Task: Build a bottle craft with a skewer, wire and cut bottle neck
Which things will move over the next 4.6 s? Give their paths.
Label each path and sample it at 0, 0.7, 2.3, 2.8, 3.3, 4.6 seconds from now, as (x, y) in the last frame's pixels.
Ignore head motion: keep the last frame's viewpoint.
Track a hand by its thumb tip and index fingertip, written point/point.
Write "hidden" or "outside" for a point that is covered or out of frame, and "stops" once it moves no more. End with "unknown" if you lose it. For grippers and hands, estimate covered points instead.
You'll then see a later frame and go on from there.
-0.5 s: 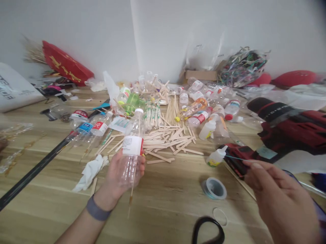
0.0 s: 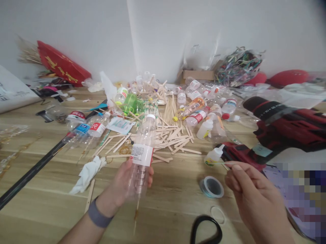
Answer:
clear plastic bottle with red-white label and skewer: (142, 156) (150, 165) (129, 149) (145, 162) (156, 175) (139, 156)
thin metal wire: (215, 164) (194, 174) (223, 160) (214, 164) (189, 176) hidden
left hand: (134, 159)/(150, 165) (141, 167)/(158, 173) (122, 154)/(139, 156) (135, 164)/(152, 170) (145, 175)/(163, 184) (129, 160)/(147, 162)

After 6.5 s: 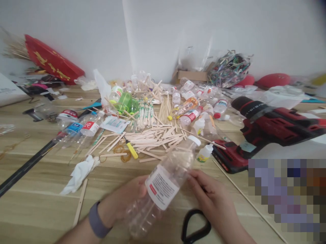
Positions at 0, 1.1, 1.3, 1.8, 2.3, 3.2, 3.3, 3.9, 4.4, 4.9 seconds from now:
clear plastic bottle with red-white label and skewer: (162, 186) (130, 161) (118, 152) (136, 172) (141, 179) (148, 181) (140, 170) (101, 168) (99, 175) (105, 168)
thin metal wire: (187, 171) (202, 161) (213, 155) (192, 165) (177, 172) (175, 177) (182, 171) (212, 157) (217, 156) (211, 158)
left hand: (148, 183)/(164, 193) (121, 160)/(138, 160) (113, 154)/(129, 149) (126, 173)/(147, 173) (134, 180)/(154, 177) (142, 179)/(156, 183) (136, 170)/(150, 175) (96, 166)/(111, 163) (96, 175)/(110, 170) (111, 171)/(110, 167)
right hand: (187, 176)/(180, 180) (211, 164)/(205, 164) (223, 160)/(218, 160) (202, 168)/(196, 167) (189, 177)/(182, 177) (187, 179)/(178, 181) (191, 176)/(184, 176) (225, 160)/(220, 160) (232, 159)/(226, 162) (225, 162)/(219, 162)

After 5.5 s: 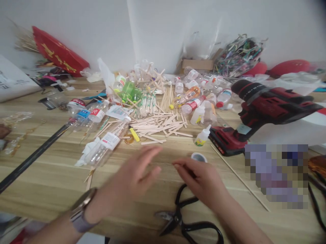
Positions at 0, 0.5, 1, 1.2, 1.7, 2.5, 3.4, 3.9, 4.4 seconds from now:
thin metal wire: (170, 163) (161, 150) (175, 162) (176, 166) (167, 165) (156, 154) (158, 160) (158, 160) (153, 155)
black scissors: (182, 218) (182, 218) (182, 218) (182, 218) (176, 216) (194, 195) (167, 182) (165, 180) (172, 184)
left hand: (153, 162)/(156, 147) (131, 150)/(131, 155) (171, 168)/(174, 158) (172, 169)/(174, 171) (166, 165)/(167, 170) (155, 155)/(155, 160) (157, 162)/(159, 164) (156, 162)/(158, 166) (151, 154)/(152, 159)
right hand: (178, 164)/(172, 168) (202, 151)/(197, 153) (181, 165)/(175, 167) (182, 164)/(176, 166) (198, 223)/(175, 208) (204, 205)/(185, 194) (168, 175)/(160, 181) (165, 173)/(159, 179) (169, 186)/(165, 179)

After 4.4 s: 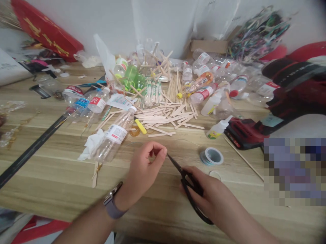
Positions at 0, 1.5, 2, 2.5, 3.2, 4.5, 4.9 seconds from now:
thin metal wire: (166, 150) (179, 162) (181, 165) (180, 168) (187, 168) (187, 173) (186, 171)
black scissors: (188, 182) (183, 185) stops
white plastic bottle-neck ring: (215, 176) (178, 164) (181, 165) (182, 174) (191, 187) (187, 190) (186, 190)
left hand: (164, 149)/(165, 154) (181, 161)/(177, 167) (182, 165)/(181, 171) (179, 177)/(178, 179) (186, 180)/(183, 184) (185, 177)/(180, 185) (183, 178)/(180, 185)
right hand: (183, 182)/(178, 174) (182, 168)/(177, 174) (185, 165)/(181, 167) (192, 166)/(191, 171) (188, 161)/(188, 164) (193, 169)/(191, 172) (192, 161)/(193, 166)

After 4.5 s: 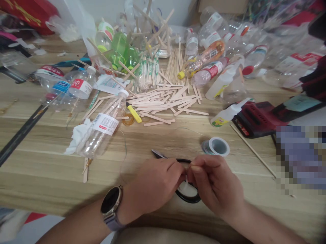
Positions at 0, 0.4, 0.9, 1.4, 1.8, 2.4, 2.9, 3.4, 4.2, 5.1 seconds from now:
thin metal wire: (187, 169) (185, 166) (176, 166) (177, 163) (178, 160) (178, 162) (175, 162) (179, 162) (185, 166) (179, 162)
white plastic bottle-neck ring: (186, 182) (185, 182) (182, 178) (179, 176) (181, 177) (181, 177) (180, 176) (181, 176) (191, 177) (185, 163)
left hand: (185, 172)/(178, 179) (182, 173)/(178, 179) (171, 167)/(172, 174) (172, 165)/(171, 174) (173, 165)/(171, 175) (174, 167)/(171, 174) (170, 164)/(168, 174) (176, 163)/(172, 173) (181, 172)/(184, 173) (183, 166)/(176, 168)
right hand: (194, 164)/(193, 169) (194, 155)/(194, 161) (179, 167)/(178, 172) (181, 165)/(177, 170) (182, 163)/(180, 169) (181, 162)/(179, 166) (182, 167)/(172, 165) (184, 165)/(180, 170) (184, 161)/(186, 178) (189, 162)/(189, 161)

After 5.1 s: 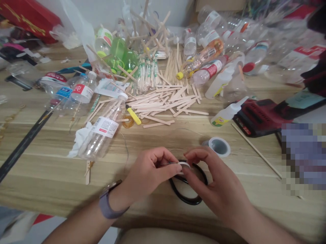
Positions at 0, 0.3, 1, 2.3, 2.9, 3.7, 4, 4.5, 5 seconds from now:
thin metal wire: (178, 163) (175, 161) (179, 165) (185, 168) (183, 169) (180, 164) (178, 166) (181, 168) (182, 170)
white plastic bottle-neck ring: (183, 165) (177, 158) (180, 164) (192, 178) (187, 180) (181, 165) (178, 165) (177, 181) (183, 182)
left hand: (181, 167)/(175, 169) (182, 165)/(170, 165) (180, 166)/(176, 169) (183, 172)/(184, 179) (191, 169)/(186, 177) (181, 166)/(181, 172) (180, 169)/(178, 177) (177, 172)/(178, 177) (183, 170)/(179, 176)
right hand: (187, 164)/(188, 162) (187, 167)/(181, 164) (189, 174)/(180, 178) (197, 165)/(189, 171) (191, 169)/(181, 173) (182, 166)/(180, 171) (188, 172)/(179, 171) (186, 170)/(183, 182) (187, 170)/(183, 174)

